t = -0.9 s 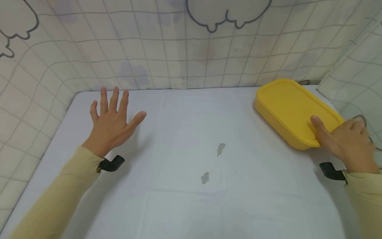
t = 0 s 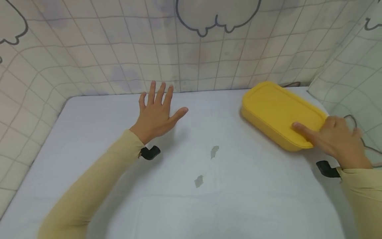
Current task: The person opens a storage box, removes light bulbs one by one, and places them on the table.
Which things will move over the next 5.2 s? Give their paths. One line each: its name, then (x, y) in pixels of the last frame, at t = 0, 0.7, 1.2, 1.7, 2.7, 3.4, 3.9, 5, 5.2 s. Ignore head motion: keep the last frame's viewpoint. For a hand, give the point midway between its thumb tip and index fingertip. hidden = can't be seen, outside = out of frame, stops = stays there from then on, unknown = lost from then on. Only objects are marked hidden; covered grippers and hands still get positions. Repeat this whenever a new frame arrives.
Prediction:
yellow plastic storage box: (284, 124) (273, 127) (269, 134) (267, 137) (263, 139) (249, 141) (232, 144) (190, 151) (184, 153)
yellow plastic lid: (285, 114) (275, 117) (270, 124) (268, 128) (264, 130) (250, 134) (232, 136) (189, 144) (183, 146)
left hand: (179, 98) (214, 104) (231, 105) (233, 112) (226, 118) (211, 124) (194, 129) (151, 146) (145, 149)
right hand: (310, 123) (302, 122) (295, 124) (290, 130) (289, 130) (274, 131) (256, 133) (213, 135) (209, 136)

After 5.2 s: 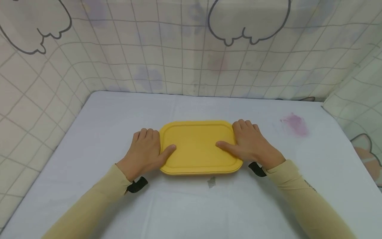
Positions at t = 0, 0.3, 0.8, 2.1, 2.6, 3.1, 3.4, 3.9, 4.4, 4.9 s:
left hand: (165, 146) (162, 147) (161, 149) (161, 150) (160, 146) (159, 137) stops

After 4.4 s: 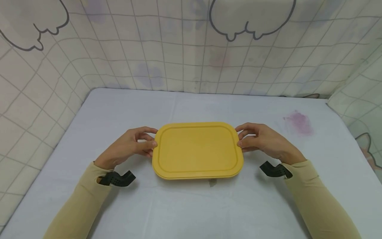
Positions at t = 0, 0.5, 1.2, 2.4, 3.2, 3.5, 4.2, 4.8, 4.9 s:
yellow plastic lid: (198, 150) (198, 150) (198, 151) (197, 151) (196, 146) (196, 143) (195, 138) (197, 132) (197, 131)
left hand: (159, 139) (159, 139) (159, 140) (157, 140) (155, 134) (155, 132) (155, 128) (157, 121) (157, 121)
right hand: (233, 137) (234, 137) (234, 138) (234, 138) (234, 134) (234, 132) (234, 126) (236, 121) (235, 121)

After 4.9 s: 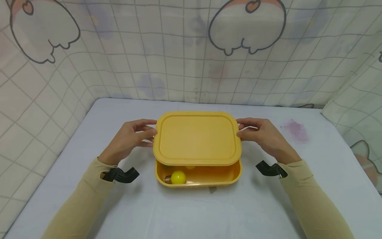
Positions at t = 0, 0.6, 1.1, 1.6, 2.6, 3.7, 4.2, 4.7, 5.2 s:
yellow plastic lid: (197, 137) (198, 130) (200, 118) (200, 109) (197, 112) (197, 119) stops
left hand: (159, 128) (160, 119) (162, 109) (164, 102) (167, 106) (167, 108) (164, 107) (160, 112) (162, 125)
right hand: (234, 128) (234, 121) (235, 110) (233, 102) (226, 107) (224, 112) (226, 113) (228, 116) (225, 125)

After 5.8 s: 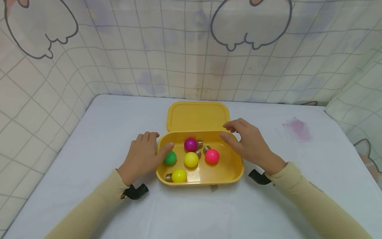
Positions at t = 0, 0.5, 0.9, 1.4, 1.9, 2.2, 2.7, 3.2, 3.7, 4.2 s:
pink light bulb: (211, 156) (211, 156) (211, 156) (211, 156) (210, 157) (211, 158) (212, 159) (213, 161) (215, 163) (214, 164)
left hand: (165, 140) (161, 147) stops
right hand: (221, 132) (207, 140) (203, 147) (203, 150) (205, 151) (205, 154) (205, 157) (207, 158) (208, 162) (208, 162)

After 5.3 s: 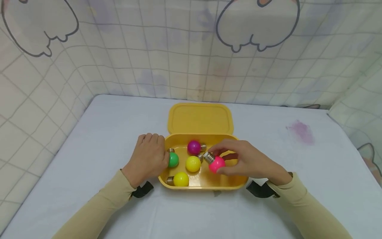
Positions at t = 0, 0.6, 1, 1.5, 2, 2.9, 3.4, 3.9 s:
pink light bulb: (216, 163) (225, 158) (233, 156) (242, 150) (249, 144) (255, 140) (254, 142) (253, 145)
right hand: (212, 161) (222, 155) (230, 151) (240, 145) (247, 140) (252, 135) (250, 137) (248, 139)

